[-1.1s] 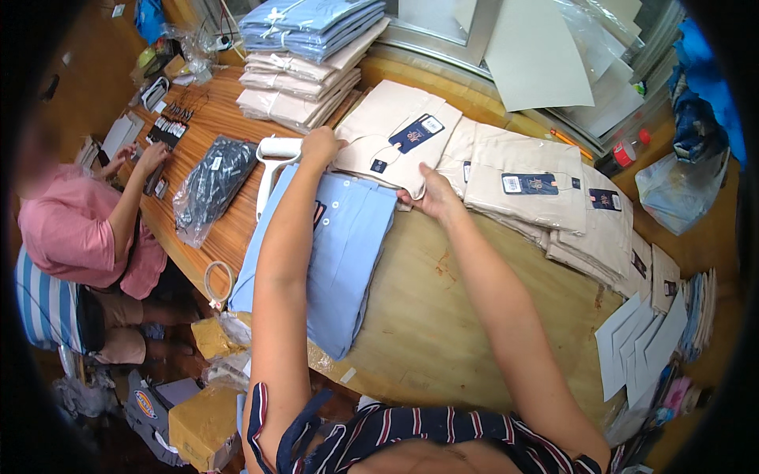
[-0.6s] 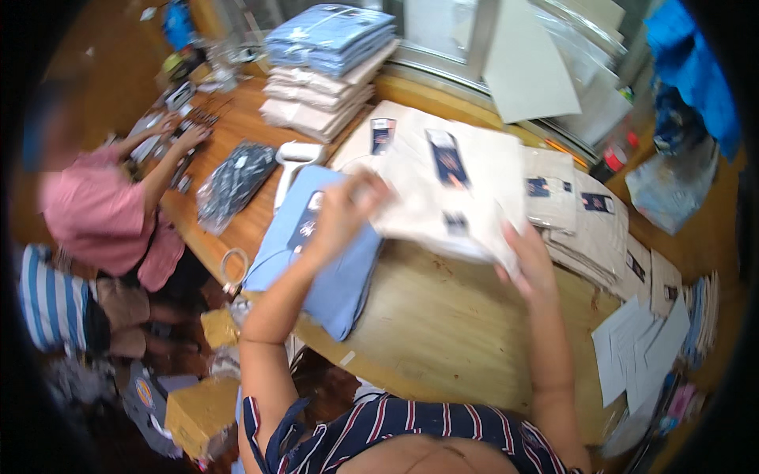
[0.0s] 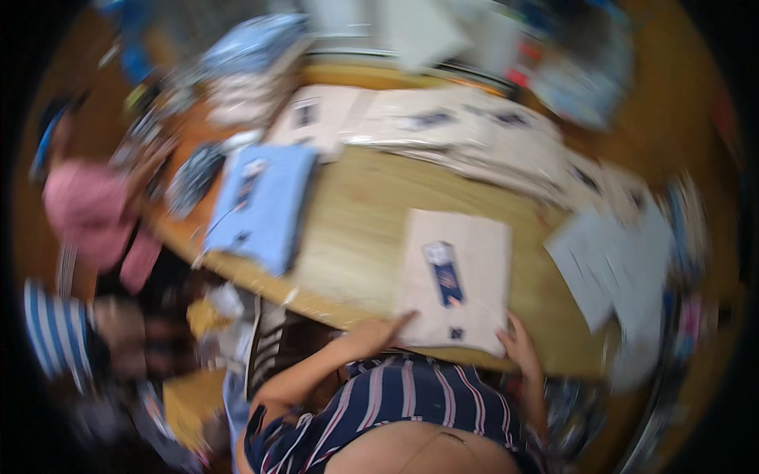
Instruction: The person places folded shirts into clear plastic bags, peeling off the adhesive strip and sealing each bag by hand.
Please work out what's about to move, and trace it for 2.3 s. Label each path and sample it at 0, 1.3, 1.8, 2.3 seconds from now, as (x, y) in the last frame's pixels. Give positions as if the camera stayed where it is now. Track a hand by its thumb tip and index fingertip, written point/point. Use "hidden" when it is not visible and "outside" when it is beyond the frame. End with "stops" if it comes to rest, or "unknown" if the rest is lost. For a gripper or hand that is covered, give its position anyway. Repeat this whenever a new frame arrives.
folded beige shirt with navy tag: (454, 280) (531, 315) stops
clear plastic bag with white sheet: (636, 353) (670, 357) (610, 387) (602, 286)
left hand: (397, 344)/(410, 310) (567, 383)/(568, 364) (595, 348)/(592, 332) (566, 260)/(561, 251)
right hand: (497, 332)/(505, 313) (664, 378)/(667, 375) (588, 432)/(600, 426) (616, 350)/(637, 341)

